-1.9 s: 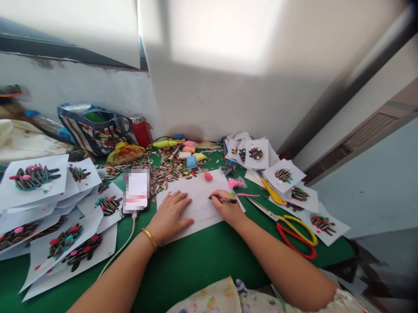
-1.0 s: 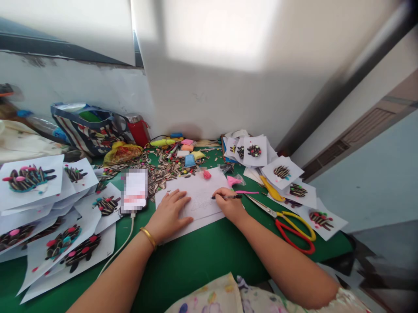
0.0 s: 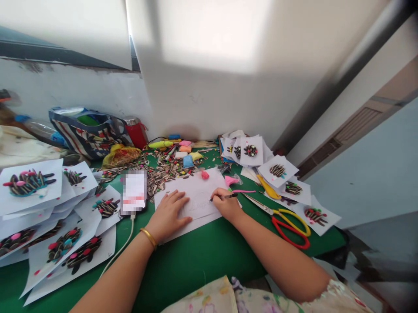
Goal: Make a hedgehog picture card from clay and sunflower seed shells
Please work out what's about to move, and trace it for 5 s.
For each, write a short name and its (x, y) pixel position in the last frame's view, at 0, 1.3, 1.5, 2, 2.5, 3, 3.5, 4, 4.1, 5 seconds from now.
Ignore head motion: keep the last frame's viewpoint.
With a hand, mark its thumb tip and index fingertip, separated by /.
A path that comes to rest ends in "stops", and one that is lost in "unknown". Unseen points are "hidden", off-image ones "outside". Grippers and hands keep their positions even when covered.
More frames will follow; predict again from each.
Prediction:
right hand: (216, 198)/(212, 200) (209, 194)/(206, 194) (209, 194)/(206, 194) (210, 194)/(208, 195) (211, 195)/(209, 196) (214, 196)/(212, 198) (215, 197)/(212, 199) (215, 196)/(212, 198) (213, 195)/(211, 197) (213, 192)/(210, 187)

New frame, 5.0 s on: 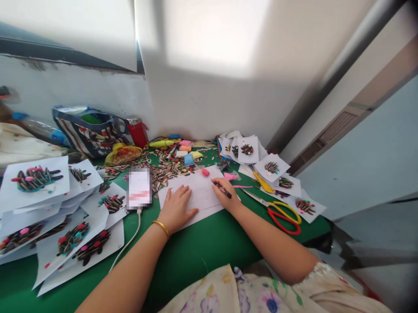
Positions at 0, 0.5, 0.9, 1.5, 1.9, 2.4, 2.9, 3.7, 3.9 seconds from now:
black pen: (221, 189) (221, 190) (219, 191) (218, 200) stops
pink clay packet: (231, 177) (231, 177) (231, 177) (231, 177) (229, 178) (198, 190) (214, 179) hidden hidden
left hand: (196, 210)/(194, 192) (196, 210)/(192, 193) (196, 210)/(192, 192) (195, 210)/(192, 193) (194, 208)/(195, 193) (200, 191)/(197, 185) (188, 192)/(188, 188) (185, 193)/(186, 189) (184, 193)/(186, 189)
right hand: (215, 186)/(212, 182) (214, 187)/(211, 182) (214, 187)/(211, 182) (223, 189)/(213, 183) (235, 175)/(238, 175) (202, 188)/(201, 182) (213, 177)/(213, 181) (180, 159)/(181, 153) (179, 160)/(181, 154)

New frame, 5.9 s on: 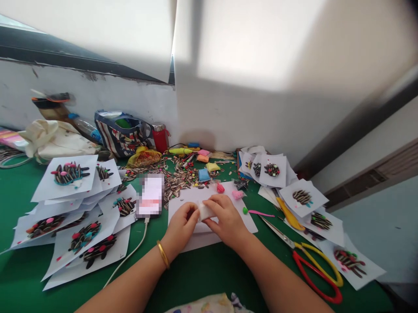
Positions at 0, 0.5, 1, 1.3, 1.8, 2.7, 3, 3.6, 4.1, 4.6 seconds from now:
black pen: hidden (233, 230) (231, 217) (229, 208) stops
white clay packet: (206, 210) (196, 198) (202, 214) (198, 211) (199, 209) (201, 209) (204, 210) (206, 216) (206, 214) (204, 211)
left hand: (199, 212)/(199, 217) (190, 201)/(187, 207) (201, 212)/(199, 217) (200, 211)/(196, 218) (204, 215)/(201, 222) (203, 218)/(202, 225) (202, 217)/(201, 226) (200, 213)/(198, 221) (200, 211)/(198, 219) (202, 213)/(203, 208)
right hand: (205, 219)/(202, 203) (232, 214)/(229, 209) (204, 223)/(198, 202) (198, 228)/(201, 211) (204, 220)/(204, 224) (208, 219)/(209, 226) (212, 216)/(214, 223) (200, 229)/(199, 209) (203, 222)/(203, 206) (207, 214)/(201, 201)

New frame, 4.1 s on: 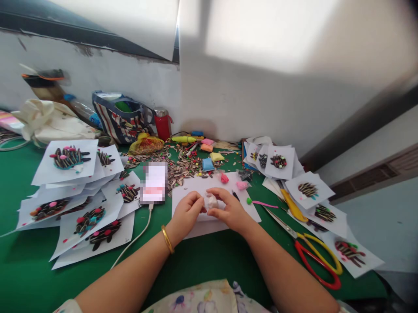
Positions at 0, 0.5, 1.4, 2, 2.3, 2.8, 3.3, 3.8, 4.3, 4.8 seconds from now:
white clay packet: (211, 203) (209, 199) (211, 204) (215, 207) (217, 209) (217, 207) (216, 204) (223, 182) (218, 177) (216, 177)
small piece of white clay: hidden hidden hidden hidden hidden hidden (201, 199) (198, 189) (200, 192) hidden
left hand: (204, 199)/(203, 207) (207, 201)/(207, 196) (208, 205)/(209, 200) (208, 204)/(207, 204) (209, 206)/(212, 204) (210, 207)/(212, 204) (205, 200)/(205, 196) (198, 192)/(197, 187) (199, 192)/(198, 189) (202, 194)/(203, 190)
right hand: (207, 210)/(208, 194) (212, 202)/(206, 190) (214, 198)/(209, 197) (215, 195)/(210, 198) (214, 193)/(210, 200) (215, 192)/(210, 199) (218, 190)/(212, 195) (227, 184)/(223, 183) (218, 190)/(212, 181) (208, 207)/(199, 192)

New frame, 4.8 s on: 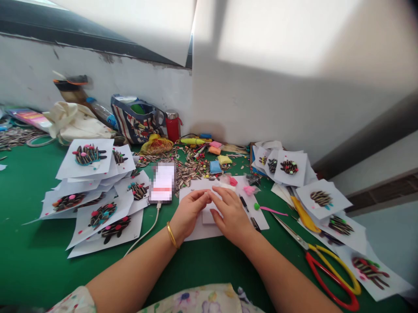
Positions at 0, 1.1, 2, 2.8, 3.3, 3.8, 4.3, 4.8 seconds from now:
left hand: (210, 195)/(211, 192) (217, 205)/(219, 210) (191, 185)/(222, 188) (186, 186)/(218, 185) (189, 186)/(219, 186) (188, 185)/(217, 185) (191, 185)/(218, 187) (192, 185)/(217, 186)
right hand: (215, 209)/(207, 194) (213, 212)/(209, 206) (204, 218)/(204, 190) (206, 217)/(209, 188) (206, 220)/(207, 191) (208, 216)/(210, 190) (208, 216)/(208, 192) (211, 213)/(209, 193)

